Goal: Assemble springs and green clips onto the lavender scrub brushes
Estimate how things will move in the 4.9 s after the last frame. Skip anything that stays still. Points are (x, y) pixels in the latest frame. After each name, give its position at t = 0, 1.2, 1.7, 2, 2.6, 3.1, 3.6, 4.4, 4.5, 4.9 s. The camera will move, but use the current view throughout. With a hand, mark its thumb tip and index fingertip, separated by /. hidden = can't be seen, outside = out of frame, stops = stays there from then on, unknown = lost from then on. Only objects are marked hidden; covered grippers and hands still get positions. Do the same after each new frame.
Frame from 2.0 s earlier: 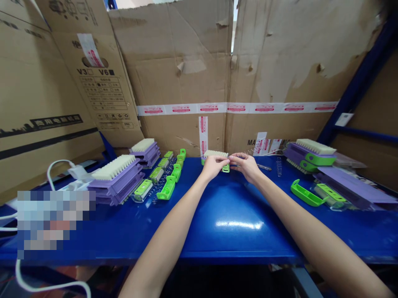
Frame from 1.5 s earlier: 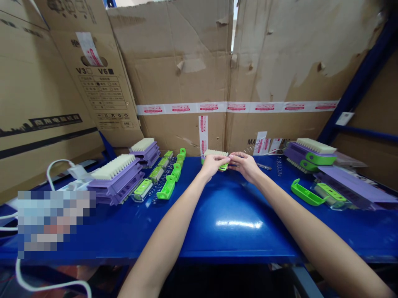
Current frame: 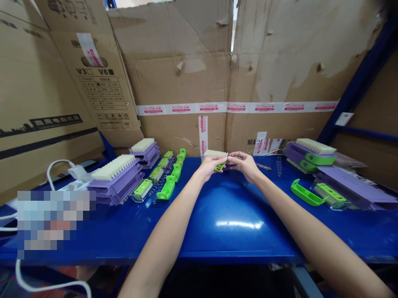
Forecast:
metal coil spring: (241, 155) (240, 156) (237, 159) (236, 162) (237, 161) (236, 161) (236, 164) (236, 165) stops
left hand: (231, 158)/(228, 160) (227, 163)/(227, 155) (222, 164)/(223, 151) (223, 164)/(224, 153) (222, 165)/(225, 153) (222, 165)/(226, 154) (226, 168)/(228, 157) stops
right hand: (227, 158)/(230, 156) (224, 162)/(229, 159) (224, 164)/(225, 158) (224, 166)/(224, 160) (225, 165)/(225, 160) (225, 165)/(223, 157) (224, 167)/(223, 162) (225, 169)/(222, 165) stops

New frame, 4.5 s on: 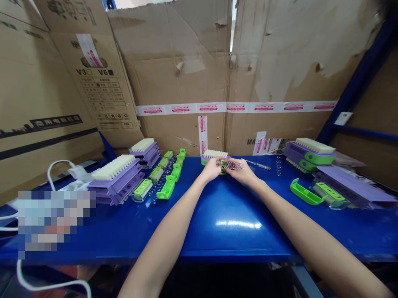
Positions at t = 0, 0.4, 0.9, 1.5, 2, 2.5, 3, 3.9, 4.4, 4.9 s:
right hand: (225, 169)/(222, 165) (226, 170)/(221, 165) (226, 170)/(221, 165) (225, 170)/(221, 165) (224, 169)/(222, 165) (224, 167)/(222, 163) (226, 168)/(223, 162) (225, 166)/(225, 160) stops

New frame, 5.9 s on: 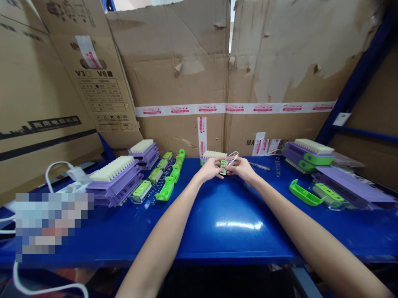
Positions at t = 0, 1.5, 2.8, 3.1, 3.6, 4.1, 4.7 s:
metal coil spring: (231, 158) (227, 154) (223, 159) (223, 159) (222, 164) stops

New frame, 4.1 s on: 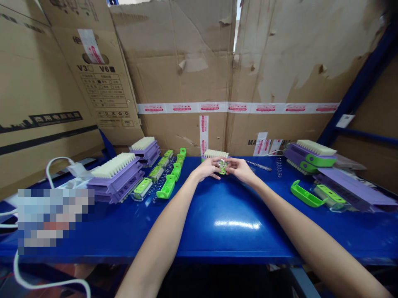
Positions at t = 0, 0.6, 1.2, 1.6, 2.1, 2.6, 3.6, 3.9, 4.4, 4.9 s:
lavender scrub brush: (216, 156) (216, 156) (216, 156) (216, 156) (216, 158) (209, 158) (212, 163) stops
small green clip plate: (223, 167) (223, 169) (226, 162) (232, 157) (250, 154) (249, 156) (248, 159) (249, 155) (239, 154) (231, 155)
metal coil spring: (223, 164) (225, 163) (229, 146) (224, 143) (236, 148) (235, 152) (235, 160) (236, 155) (230, 156) (228, 160)
left hand: (223, 172)/(227, 159) (224, 168)/(225, 160) (223, 160)/(225, 158) (226, 162)/(228, 158) (223, 173)/(228, 162) (220, 169)/(221, 160) (221, 175)/(213, 158) (219, 167)/(214, 150) (219, 167)/(216, 150) (221, 168)/(219, 152)
right hand: (224, 170)/(221, 163) (225, 169)/(222, 162) (221, 165)/(222, 158) (228, 158)/(228, 153) (249, 150)/(248, 146) unknown

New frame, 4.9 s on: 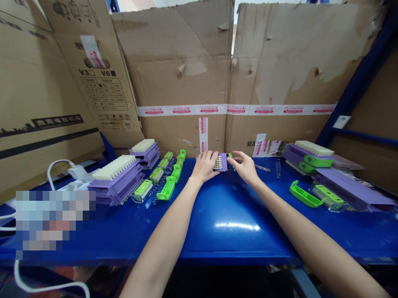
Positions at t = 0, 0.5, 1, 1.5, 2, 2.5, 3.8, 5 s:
clear case with cream insert: hidden hidden hidden hidden (239, 167) (239, 164) hidden (231, 164)
right hand: (228, 158)/(230, 153) (228, 159)/(230, 153) (225, 161)/(227, 154) (227, 164)/(227, 160) (237, 160)/(233, 156) (238, 158)/(239, 156) unknown

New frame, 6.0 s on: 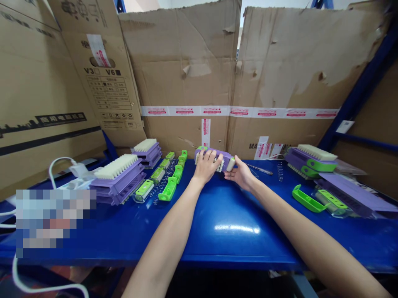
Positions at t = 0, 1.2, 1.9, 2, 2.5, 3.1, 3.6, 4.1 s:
lavender scrub brush: (213, 159) (205, 158) (212, 162) (213, 163) (215, 166) (218, 169) stops
clear case with cream insert: (231, 165) (221, 154) (229, 164) (230, 165) (232, 170) hidden hidden hidden
left hand: (215, 163)/(223, 156) (208, 160)/(209, 148) (216, 167)/(220, 155) (217, 167)/(222, 156) (222, 172)/(224, 159) (235, 180)/(231, 161) (227, 170)/(221, 163) (227, 170)/(222, 163)
right hand: (235, 156)/(226, 164) (243, 169)/(248, 160) (232, 162)/(239, 147) (232, 163)/(239, 146) (231, 163)/(239, 147) (232, 161)/(233, 155) (226, 167)/(222, 160) (226, 167)/(222, 161)

